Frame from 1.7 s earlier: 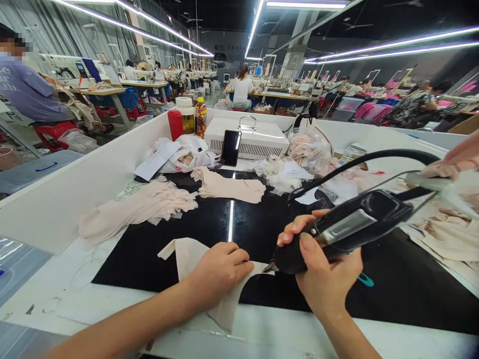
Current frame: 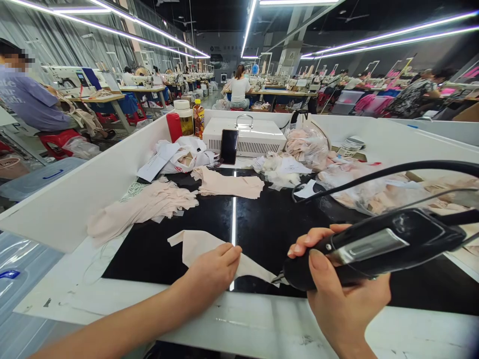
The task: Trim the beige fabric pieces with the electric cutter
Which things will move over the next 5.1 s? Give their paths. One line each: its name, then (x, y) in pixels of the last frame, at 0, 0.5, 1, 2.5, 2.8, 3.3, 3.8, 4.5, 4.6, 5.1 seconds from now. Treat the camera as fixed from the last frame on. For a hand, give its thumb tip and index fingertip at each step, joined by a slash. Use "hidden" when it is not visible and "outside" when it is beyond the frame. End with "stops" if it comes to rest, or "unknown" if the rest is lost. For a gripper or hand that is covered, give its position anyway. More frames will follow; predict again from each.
black electric cutter: (370, 249) (376, 254) (377, 259) (337, 231) (337, 234) (338, 232) (337, 230) (320, 219) (324, 215) (320, 214)
left hand: (223, 266)/(235, 265) (251, 287)/(249, 265) (261, 332)/(264, 275) (250, 286)/(248, 262) (252, 295)/(250, 270) (251, 303)/(252, 270) (255, 310)/(256, 275) (255, 314)/(255, 275) stops
right hand: (306, 241)/(333, 232) (306, 244)/(336, 236) (308, 249)/(337, 241) (280, 231)/(308, 227) (281, 231)/(311, 221) (286, 230)/(312, 220) (285, 230)/(310, 220) (278, 219)/(299, 210) (278, 217)/(300, 210) (275, 214)/(296, 208)

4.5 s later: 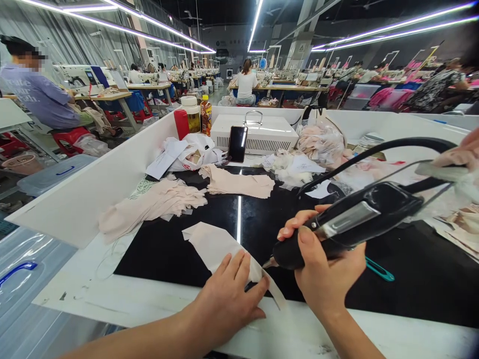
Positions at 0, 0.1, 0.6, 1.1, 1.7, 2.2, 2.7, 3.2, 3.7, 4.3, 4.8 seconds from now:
black electric cutter: (346, 222) (351, 219) (345, 218) (331, 210) (320, 205) (324, 209) (323, 209) (354, 210) (351, 232) (345, 225) (345, 225)
beige fabric piece: (225, 252) (225, 252) (224, 253) (225, 252) (226, 251) (226, 251) (226, 251) (228, 250) (225, 251) (220, 253) (216, 257)
left hand: (265, 316)/(266, 276) (265, 317)/(266, 277) (267, 318)/(267, 277) (267, 319)/(267, 277) (269, 320)/(268, 277) (269, 318)/(269, 276) (268, 318)/(269, 277) (217, 253)/(229, 250) (219, 260)/(224, 254) (219, 263)/(226, 270) (250, 280)/(255, 279)
right hand: (296, 221)/(319, 212) (296, 219)/(320, 212) (293, 216)/(315, 210) (284, 210)/(307, 202) (274, 208)/(295, 200) (279, 213)/(302, 204) (279, 211)/(299, 203) (300, 213)/(323, 203) (297, 231)/(315, 219) (292, 227)/(312, 215) (291, 228)/(311, 216)

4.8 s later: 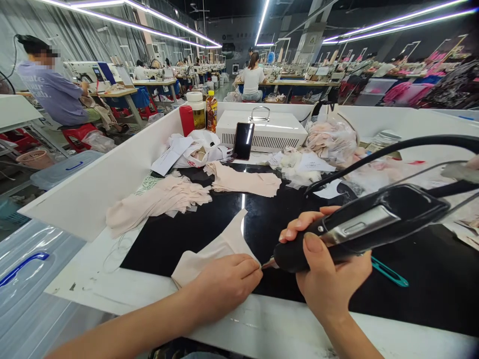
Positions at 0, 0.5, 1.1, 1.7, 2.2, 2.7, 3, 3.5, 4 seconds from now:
black electric cutter: (359, 226) (359, 228) (357, 222) (334, 206) (324, 199) (348, 233) (353, 235) (351, 232) (339, 221)
beige fabric piece: (219, 254) (219, 251) (220, 250) (220, 249) (221, 250) (223, 277) stops
left hand: (254, 278)/(259, 278) (257, 275)/(260, 267) (254, 279)/(259, 266) (256, 279)/(260, 266) (257, 281)/(261, 265) (272, 321)/(261, 282) (262, 292)/(255, 280) (261, 297)/(257, 275) (262, 292)/(257, 275)
right hand: (300, 228)/(321, 217) (298, 229)/(320, 215) (299, 222)/(324, 210) (283, 207)/(306, 200) (277, 200)/(301, 194) (292, 234)/(314, 218) (292, 231)/(314, 218) (292, 233)/(313, 218) (282, 222)/(306, 211)

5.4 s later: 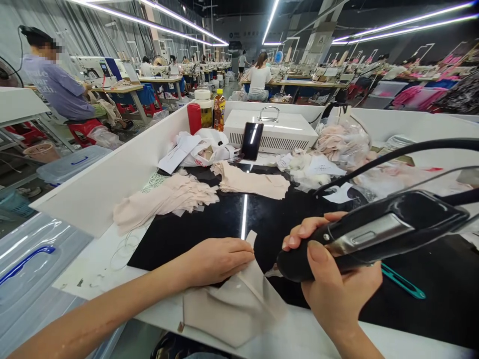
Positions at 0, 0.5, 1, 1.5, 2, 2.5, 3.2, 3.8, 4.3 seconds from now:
black electric cutter: (368, 234) (366, 238) (365, 238) (363, 237) (357, 229) (350, 224) (338, 214) (329, 208) (323, 203)
left hand: (249, 266)/(254, 261) (242, 277)/(247, 268) (244, 289)/(254, 274) (246, 293)/(257, 277) (247, 294)/(258, 277) (251, 295)/(258, 277) stops
right hand: (302, 234)/(325, 222) (303, 236)/(327, 223) (294, 234)/(322, 229) (298, 234)/(324, 222) (296, 228)/(321, 218) (290, 223)/(316, 214) (287, 214)/(313, 208) (281, 210)/(305, 204) (277, 206)/(297, 203)

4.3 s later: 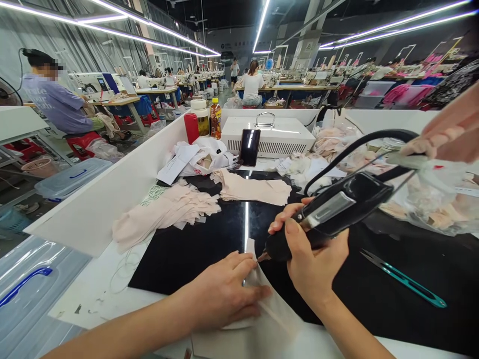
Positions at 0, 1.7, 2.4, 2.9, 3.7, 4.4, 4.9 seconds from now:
black electric cutter: (331, 213) (382, 204) stops
beige fabric piece: (247, 319) (255, 291) (256, 270) (259, 267) (261, 248) (251, 189) (252, 190)
left hand: (262, 314)/(268, 291) (206, 231)/(218, 239) (221, 261)/(227, 233) (222, 228)/(218, 228) (218, 220)/(220, 221) (229, 172)/(226, 172) (224, 174)/(221, 169)

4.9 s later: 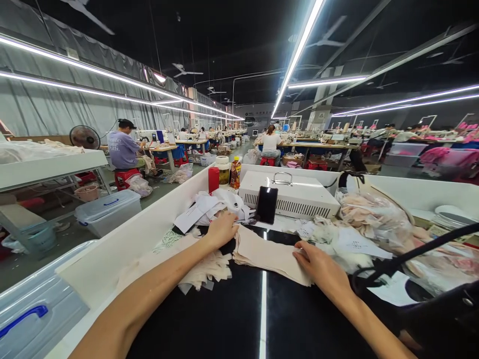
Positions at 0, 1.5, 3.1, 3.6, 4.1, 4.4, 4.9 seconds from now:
beige fabric piece: hidden (180, 261) outside outside outside outside outside
left hand: (240, 227)/(238, 221) (175, 251)/(181, 253) outside outside (267, 328)/(273, 327) outside outside
right hand: (297, 251)/(294, 250) (231, 352)/(231, 327) unknown

